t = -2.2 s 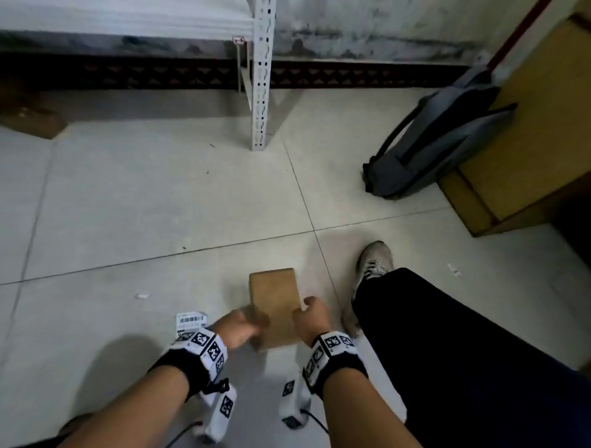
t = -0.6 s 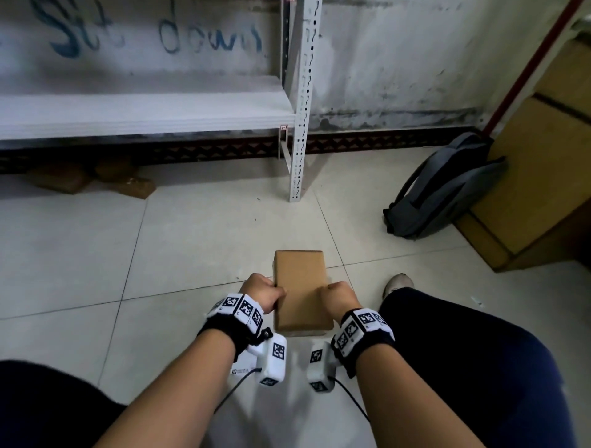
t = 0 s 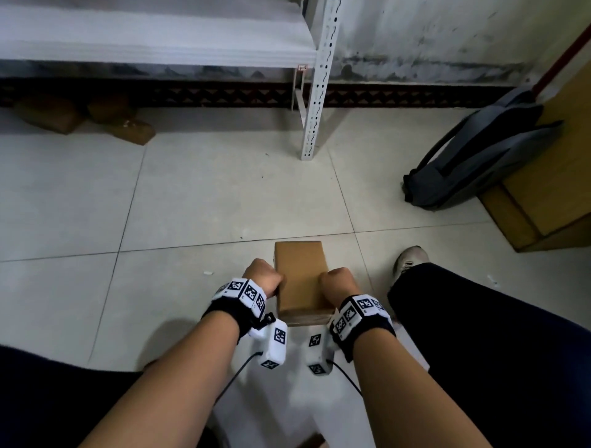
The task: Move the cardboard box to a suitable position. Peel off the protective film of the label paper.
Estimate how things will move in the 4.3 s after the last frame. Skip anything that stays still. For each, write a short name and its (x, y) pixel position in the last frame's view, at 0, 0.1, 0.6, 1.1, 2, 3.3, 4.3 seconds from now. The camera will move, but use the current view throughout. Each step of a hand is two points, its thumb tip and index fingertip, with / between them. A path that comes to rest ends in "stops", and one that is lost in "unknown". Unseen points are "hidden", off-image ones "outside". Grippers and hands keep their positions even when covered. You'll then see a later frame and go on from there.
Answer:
small brown cardboard box: (302, 281) (296, 284) (293, 290) (301, 292) stops
white printed shipping label: (242, 313) (242, 313) (242, 313) (249, 317) (245, 322) (292, 246) (303, 234)
left hand: (284, 279)/(279, 284) (279, 292)/(271, 292) (284, 304)/(288, 298) (231, 313)/(235, 321) (237, 327)/(232, 321) (274, 244)/(276, 232) (286, 228)/(300, 217)
right hand: (325, 278)/(322, 285) (320, 283)/(315, 291) (304, 298)/(303, 296) (257, 284)/(255, 277) (249, 320)/(251, 320) (308, 219)/(293, 219) (305, 228)/(326, 203)

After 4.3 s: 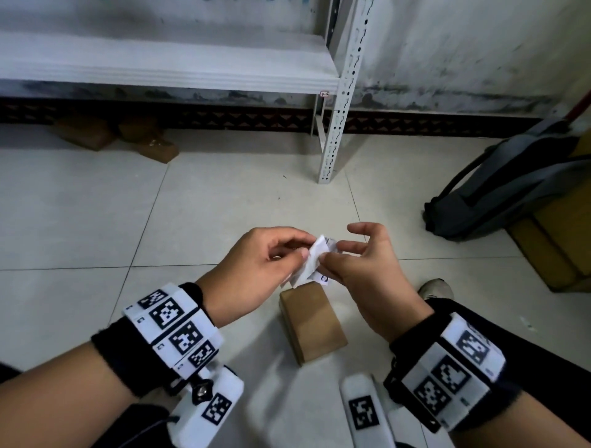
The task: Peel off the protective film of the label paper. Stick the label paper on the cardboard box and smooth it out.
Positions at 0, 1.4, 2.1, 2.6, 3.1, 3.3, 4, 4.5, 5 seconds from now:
white printed shipping label: (319, 260) (319, 249) (350, 249) (365, 259) (347, 252) (366, 275) (341, 310) (328, 306) (321, 306)
white label backing film: (306, 265) (305, 252) (325, 234) (325, 245) (294, 285) (286, 309) (266, 289) (252, 275) (252, 275)
left hand: (302, 252)/(318, 241) (307, 244)/(313, 250) (306, 217)/(304, 216) (293, 243)/(301, 240) (264, 272)/(269, 278) (268, 289)/(271, 297) (262, 351)/(263, 345) (302, 323)/(281, 284) (305, 345)/(313, 289)
right hand: (323, 254)/(347, 228) (325, 246)/(314, 243) (374, 230)/(366, 220) (378, 244)/(366, 247) (357, 246)/(347, 237) (357, 241)/(355, 247) (342, 293)/(337, 286) (330, 308)/(335, 288) (319, 320)/(315, 301)

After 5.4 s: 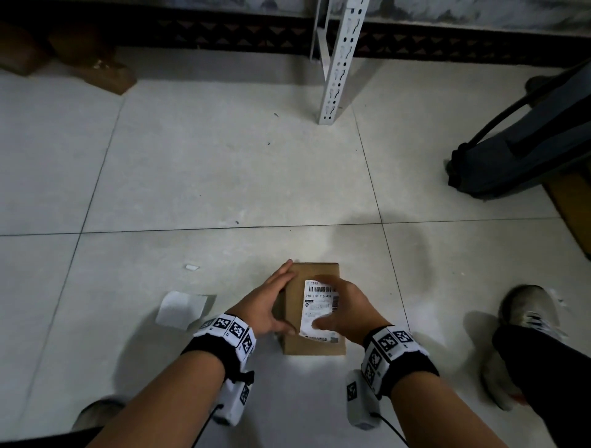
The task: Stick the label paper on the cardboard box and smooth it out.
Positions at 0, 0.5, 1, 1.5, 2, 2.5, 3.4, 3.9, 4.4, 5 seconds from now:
left hand: (295, 335)/(295, 269) (296, 332)/(294, 263) (295, 330)/(296, 263) (293, 334)/(298, 268) (292, 336)/(300, 271) (291, 332)/(298, 266) (292, 334)/(300, 267) (304, 314)/(303, 277) (312, 325)/(307, 275) (309, 339)/(306, 275)
right hand: (315, 327)/(315, 280) (310, 323)/(305, 294) (308, 322)/(304, 287) (308, 323)/(302, 284) (307, 323)/(301, 284) (308, 321)/(298, 277) (308, 331)/(309, 276) (307, 329)/(313, 275) (319, 340)/(325, 279) (324, 345)/(330, 277)

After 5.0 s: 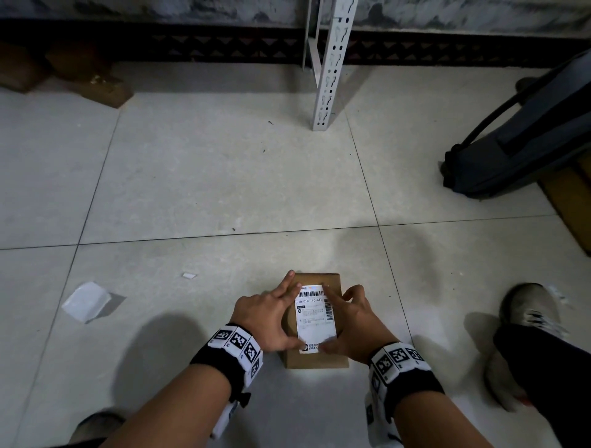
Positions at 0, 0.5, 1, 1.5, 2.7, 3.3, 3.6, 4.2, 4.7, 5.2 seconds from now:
left hand: (306, 344)/(303, 279) (305, 348)/(302, 280) (305, 348)/(302, 280) (305, 347)/(303, 278) (297, 345)/(310, 285) (301, 328)/(309, 285) (303, 330)/(310, 285) (300, 359)/(309, 284) (300, 355)/(315, 292) (300, 359)/(308, 285)
right hand: (322, 350)/(327, 281) (328, 348)/(330, 284) (327, 299)/(342, 282) (324, 310)/(336, 294) (332, 310)/(325, 296) (325, 321)/(316, 307) (322, 344)/(330, 290) (322, 361)/(340, 285) (321, 363)/(319, 297) (334, 367)/(332, 295)

